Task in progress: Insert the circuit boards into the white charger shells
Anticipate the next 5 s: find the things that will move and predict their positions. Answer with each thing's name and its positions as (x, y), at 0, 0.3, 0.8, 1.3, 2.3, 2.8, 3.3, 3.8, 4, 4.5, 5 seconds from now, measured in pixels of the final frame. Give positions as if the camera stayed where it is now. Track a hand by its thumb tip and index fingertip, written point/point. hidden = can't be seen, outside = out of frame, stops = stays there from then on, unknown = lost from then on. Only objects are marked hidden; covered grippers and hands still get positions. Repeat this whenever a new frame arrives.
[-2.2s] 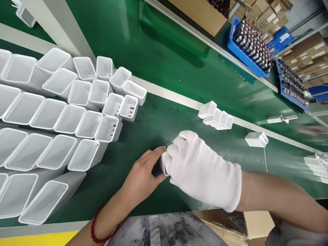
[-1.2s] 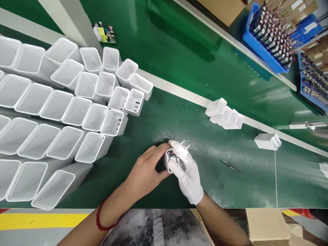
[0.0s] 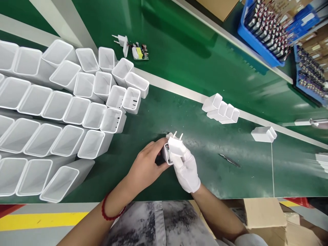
white charger shell: (168, 154) (168, 155) (167, 154) (196, 136) (260, 94) stops
circuit board with plug cap: (174, 148) (175, 149) (174, 148) (207, 127) (273, 85) stops
white charger shell: (132, 100) (132, 100) (132, 100) (132, 100) (137, 99) (165, 147) (172, 156) (172, 156) (172, 156) (172, 154) (170, 157)
circuit board with plug cap: (137, 51) (137, 51) (137, 51) (137, 51) (195, 72) (244, 96) (188, 162) (183, 156) (182, 155) (179, 154) (174, 154)
left hand: (167, 159)/(170, 141) (167, 159)/(170, 141) (167, 159)/(169, 141) (161, 159)/(159, 133) (133, 118)/(135, 108) (163, 153)/(164, 153) (174, 161)/(177, 143) (173, 159)/(176, 145) (173, 159)/(176, 145) (172, 158)/(176, 144) (173, 160)/(176, 144)

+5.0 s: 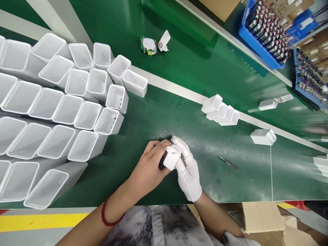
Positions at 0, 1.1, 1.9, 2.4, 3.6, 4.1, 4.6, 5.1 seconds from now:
white charger shell: (168, 159) (167, 156) (174, 158) (308, 66) (282, 115) stops
circuit board with plug cap: (172, 157) (173, 154) (178, 156) outside (299, 109) stops
white charger shell: (135, 83) (135, 83) (135, 83) (137, 81) (159, 152) (157, 162) (158, 157) (159, 155)
circuit board with plug cap: (151, 46) (151, 46) (151, 46) (151, 46) hidden (185, 166) (178, 170) (164, 159)
left hand: (171, 162)/(174, 146) (172, 158)/(173, 148) (171, 158)/(177, 146) (160, 108)/(156, 86) (163, 161)/(158, 141) (161, 173)/(155, 154) (160, 171)/(154, 144) (160, 164)/(160, 142)
right hand: (175, 157)/(175, 141) (177, 150)/(175, 138) (172, 173)/(172, 140) (259, 80)/(276, 63) unknown

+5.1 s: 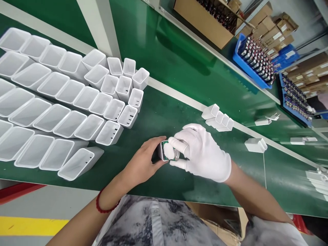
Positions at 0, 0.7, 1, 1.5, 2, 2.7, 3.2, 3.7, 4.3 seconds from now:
white charger shell: (163, 151) (163, 153) (164, 153) (167, 154) (165, 153) (167, 156) (170, 165) (167, 157) (167, 153)
right hand: (171, 160)/(174, 148) (171, 152)/(173, 150) (170, 153)/(172, 151) (184, 153)/(184, 141) (166, 151)/(165, 140) (163, 148)/(165, 136) (162, 148)/(165, 135) (165, 145)/(164, 136) (165, 151)/(165, 137)

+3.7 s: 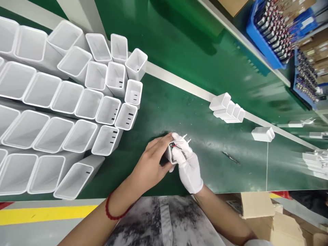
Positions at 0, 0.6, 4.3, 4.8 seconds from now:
white charger shell: (172, 153) (171, 147) (290, 115) (290, 115)
right hand: (173, 148)/(170, 135) (173, 155)/(172, 137) (232, 161)/(236, 147) (235, 158)/(236, 148)

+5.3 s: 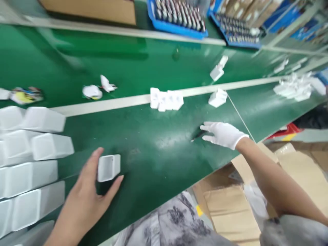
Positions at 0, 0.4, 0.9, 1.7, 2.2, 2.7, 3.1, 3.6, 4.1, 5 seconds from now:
white charger shell: (109, 167) (117, 174) (116, 169) (116, 170) (115, 171) (115, 171) (116, 171) (116, 171) (113, 171) (117, 169)
circuit board with plug cap: (95, 91) (95, 91) (112, 90) (98, 178) (97, 176) (96, 175) (96, 175) (100, 173) (102, 173) (91, 169)
left hand: (119, 173)/(99, 148) (118, 181)/(111, 162) (118, 176)/(107, 160) (123, 177)/(111, 159) (122, 176)/(110, 160) (121, 176)/(110, 159) (122, 176)/(111, 159) (121, 176)/(111, 159) (117, 176)/(111, 158) (117, 175)/(112, 158)
right hand: (203, 135)/(200, 126) (133, 93)/(124, 83) (118, 95)/(120, 90) (118, 174)/(115, 165) (117, 169)/(117, 165) (116, 170)/(113, 164) (117, 169)/(113, 165) (121, 167)/(116, 166) (124, 167)/(119, 165) (116, 173)/(106, 143)

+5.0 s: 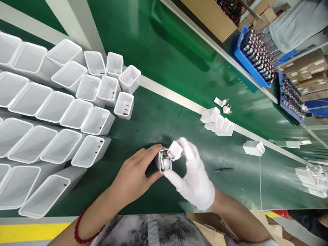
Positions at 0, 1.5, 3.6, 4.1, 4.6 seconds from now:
white charger shell: (163, 161) (164, 164) (158, 168) stops
circuit board with plug cap: (170, 156) (169, 159) hidden hidden (165, 169)
circuit board with plug cap: (225, 107) (233, 135) (229, 148) stops
left hand: (161, 166)/(163, 148) (162, 170)/(165, 150) (159, 174)/(162, 156) stops
right hand: (170, 167)/(182, 138) (234, 138)/(242, 132) unknown

